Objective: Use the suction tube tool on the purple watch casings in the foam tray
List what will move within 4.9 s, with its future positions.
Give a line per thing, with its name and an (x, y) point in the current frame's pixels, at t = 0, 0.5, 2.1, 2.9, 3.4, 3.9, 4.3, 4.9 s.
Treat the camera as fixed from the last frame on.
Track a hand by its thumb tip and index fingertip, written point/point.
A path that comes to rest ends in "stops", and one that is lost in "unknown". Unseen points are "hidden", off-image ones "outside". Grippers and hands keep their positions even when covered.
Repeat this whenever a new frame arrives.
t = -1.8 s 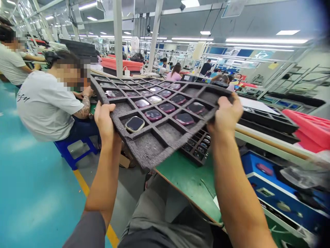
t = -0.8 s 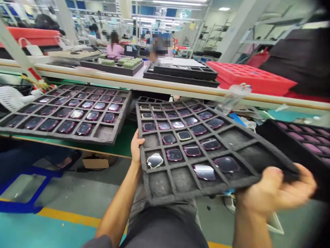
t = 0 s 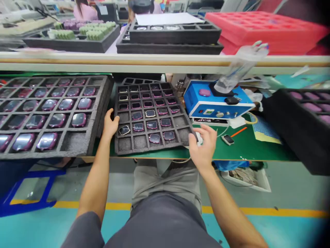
black foam grid tray: (148, 116) (156, 110) stops
beige watch casing: (124, 130) (125, 125) (224, 138) stops
beige watch casing: hidden hidden hidden hidden (136, 127) (140, 128) (219, 148) (239, 145)
beige watch casing: hidden hidden hidden hidden hidden hidden (255, 116) (272, 117)
left hand: (119, 118)/(116, 109) (128, 125)/(126, 124) (190, 128)/(192, 127) (129, 102)/(126, 99) (133, 131)/(134, 122) (145, 130)/(141, 119) (220, 148)/(223, 139) (264, 141)/(264, 137)
right hand: (186, 132)/(186, 128) (151, 106)/(150, 102) (257, 123)/(255, 116) (133, 96)/(134, 95) (121, 96)/(121, 92) unknown

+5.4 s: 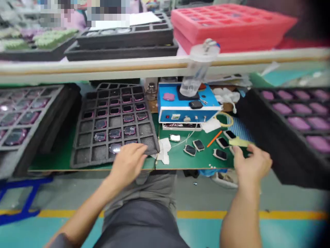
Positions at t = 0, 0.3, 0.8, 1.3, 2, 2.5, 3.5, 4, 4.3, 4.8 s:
clear suction tube tool: (180, 143) (183, 141) (181, 150) (188, 175) (170, 113) (165, 124) stops
purple watch casing: (142, 116) (142, 116) (142, 116) (142, 116) (139, 121) (136, 125) stops
left hand: (146, 155)/(150, 149) (133, 150)/(136, 148) (149, 128)/(148, 124) (142, 148)/(146, 145) (146, 122)/(146, 120) (135, 125)/(135, 122) stops
right hand: (231, 143)/(235, 144) (183, 138)/(182, 141) (176, 147)/(175, 148) (200, 155)/(196, 162) (154, 107)/(152, 109) (147, 118)/(146, 117) (142, 124)/(140, 122) (142, 123)/(140, 123) (142, 123)/(140, 123) (141, 120)/(139, 121)

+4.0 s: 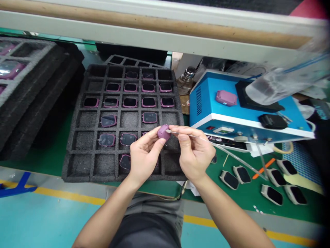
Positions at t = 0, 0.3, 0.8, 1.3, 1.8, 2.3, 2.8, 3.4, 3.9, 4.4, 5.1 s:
clear suction tube tool: (205, 141) (205, 140) (219, 140) (227, 142) (227, 142) (227, 144) (220, 145) (208, 168) (207, 180) outside (301, 201)
purple watch casing: (164, 132) (164, 132) (163, 129) (161, 128) (161, 127) (160, 129) (157, 131) (156, 150) (160, 156) hidden hidden
left hand: (169, 139)/(166, 126) (169, 139)/(166, 126) (168, 136)/(162, 123) (167, 134)/(162, 122) (168, 135)/(162, 122) (168, 135)/(161, 122) (161, 134)/(159, 123) (165, 159)/(161, 141) (169, 167)/(166, 152) (177, 174)/(185, 173) (138, 125)/(137, 122)
right hand: (180, 134)/(177, 133) (180, 134)/(177, 133) (182, 130)/(177, 131) (185, 128)/(177, 128) (184, 128)/(176, 128) (184, 128)/(177, 129) (193, 121)/(188, 115) (171, 159)/(162, 159) (173, 166)/(165, 164) outside/(236, 246) (266, 189)/(239, 166)

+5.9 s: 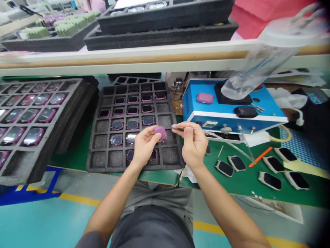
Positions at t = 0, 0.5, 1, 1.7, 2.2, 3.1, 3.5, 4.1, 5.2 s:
clear suction tube tool: (206, 138) (198, 139) (196, 139) (197, 139) (201, 138) (202, 138) (203, 138) (203, 141) (218, 143)
purple watch casing: (160, 134) (162, 132) (162, 132) (162, 132) (163, 130) (163, 130) (163, 130) (163, 132) (172, 151)
purple watch casing: (161, 96) (161, 96) (161, 96) (161, 96) (161, 96) (161, 96) (161, 96) (161, 96) (168, 100)
left hand: (163, 133)/(160, 127) (167, 136)/(163, 128) (167, 137)/(163, 128) (167, 137)/(163, 127) (167, 135)/(162, 127) (167, 135)/(163, 127) (167, 135)/(163, 127) (167, 135)/(165, 127) (167, 103)/(169, 103)
right hand: (188, 126)/(179, 127) (178, 134)/(173, 132) (177, 135)/(171, 133) (176, 134)/(170, 132) (177, 131)/(170, 130) (178, 131)/(170, 130) (178, 131)/(170, 130) (183, 131)/(175, 130) (194, 130)/(190, 127)

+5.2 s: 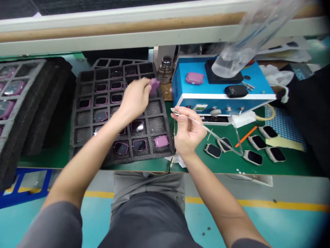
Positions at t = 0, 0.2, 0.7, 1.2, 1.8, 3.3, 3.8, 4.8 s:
clear suction tube tool: (206, 129) (200, 127) (192, 127) (192, 127) (192, 127) (193, 127) (193, 127) (180, 140)
purple watch casing: (154, 85) (156, 116) (156, 117) (156, 117) (156, 116) (156, 116) (157, 115) (158, 123)
left hand: (153, 89)/(155, 89) (156, 116)/(158, 113) (158, 121)/(159, 115) (158, 121)/(160, 115) (157, 120)/(159, 114) (157, 119)/(158, 113) (156, 120)/(157, 113) (160, 129)/(156, 122)
right hand: (181, 117)/(177, 114) (175, 117)/(171, 113) (169, 119)/(165, 116) (169, 119)/(165, 117) (168, 118)/(164, 116) (168, 116)/(163, 115) (168, 117)/(163, 115) (163, 126)/(160, 126)

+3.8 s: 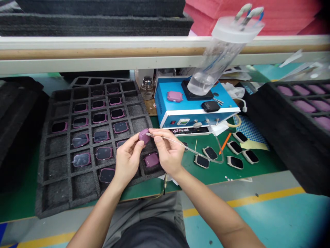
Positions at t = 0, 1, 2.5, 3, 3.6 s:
clear suction tube tool: (183, 147) (172, 161) (181, 183) (177, 170) (183, 180)
purple watch casing: (144, 136) (147, 144) (148, 167) (135, 165) (148, 171)
left hand: (145, 141)/(145, 133) (150, 152)/(145, 143) (152, 166)/(152, 164) (153, 160)/(143, 160) (150, 169)/(148, 169)
right hand: (156, 137)/(151, 136) (153, 147)/(149, 147) (163, 167)/(161, 163) (159, 163)/(155, 163) (175, 160)/(174, 162)

